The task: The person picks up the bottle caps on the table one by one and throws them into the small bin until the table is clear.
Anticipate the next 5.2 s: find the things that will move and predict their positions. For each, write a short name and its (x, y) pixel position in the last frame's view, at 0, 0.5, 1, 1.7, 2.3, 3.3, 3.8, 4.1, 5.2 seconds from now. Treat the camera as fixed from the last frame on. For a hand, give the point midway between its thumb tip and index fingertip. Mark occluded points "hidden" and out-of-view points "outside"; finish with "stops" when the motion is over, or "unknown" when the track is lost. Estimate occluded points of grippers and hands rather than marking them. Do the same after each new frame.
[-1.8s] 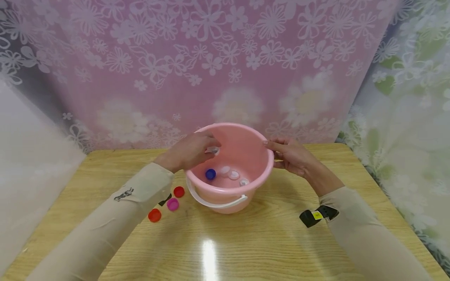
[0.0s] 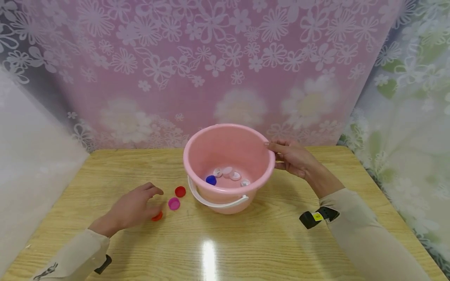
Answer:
orange-red bottle cap: (157, 216) (156, 214) (155, 214) (154, 213) (153, 169) (201, 144) (209, 150) (210, 153) (230, 187)
left hand: (167, 200) (166, 216) (166, 217) (165, 215) (164, 173) (211, 147) (220, 153) (221, 156) (221, 159)

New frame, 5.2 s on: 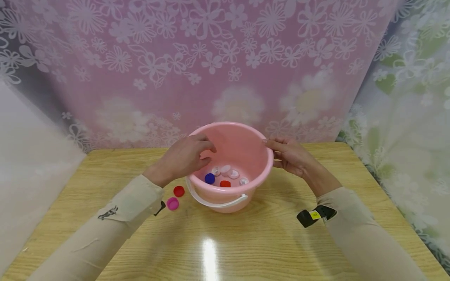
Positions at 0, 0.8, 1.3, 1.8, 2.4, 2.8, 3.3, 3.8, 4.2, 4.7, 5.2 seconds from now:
magenta bottle cap: (172, 204) (172, 204) (172, 204) (172, 202) (171, 200) (171, 200) (164, 197) (149, 163) (166, 137) (204, 141) (216, 150)
left hand: (219, 158) (203, 135) (176, 167) (178, 197) (174, 203) (176, 204) (167, 199) (160, 164) (175, 137) (213, 143) (226, 153)

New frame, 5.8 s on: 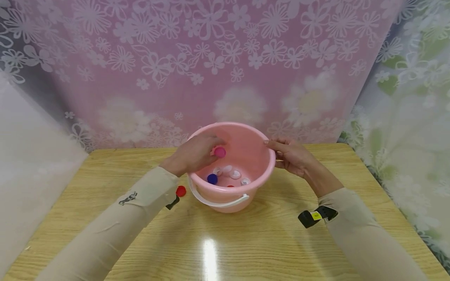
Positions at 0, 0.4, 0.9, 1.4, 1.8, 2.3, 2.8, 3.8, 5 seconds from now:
magenta bottle cap: (220, 152) (219, 170) stops
red bottle cap: (181, 190) (181, 190) (181, 190) (181, 191) (181, 188) (182, 189) (172, 179) (198, 122) (248, 140)
left hand: (229, 152) (221, 135) (183, 140) (190, 181) (191, 191) (191, 192) (182, 179) (209, 126) (255, 145)

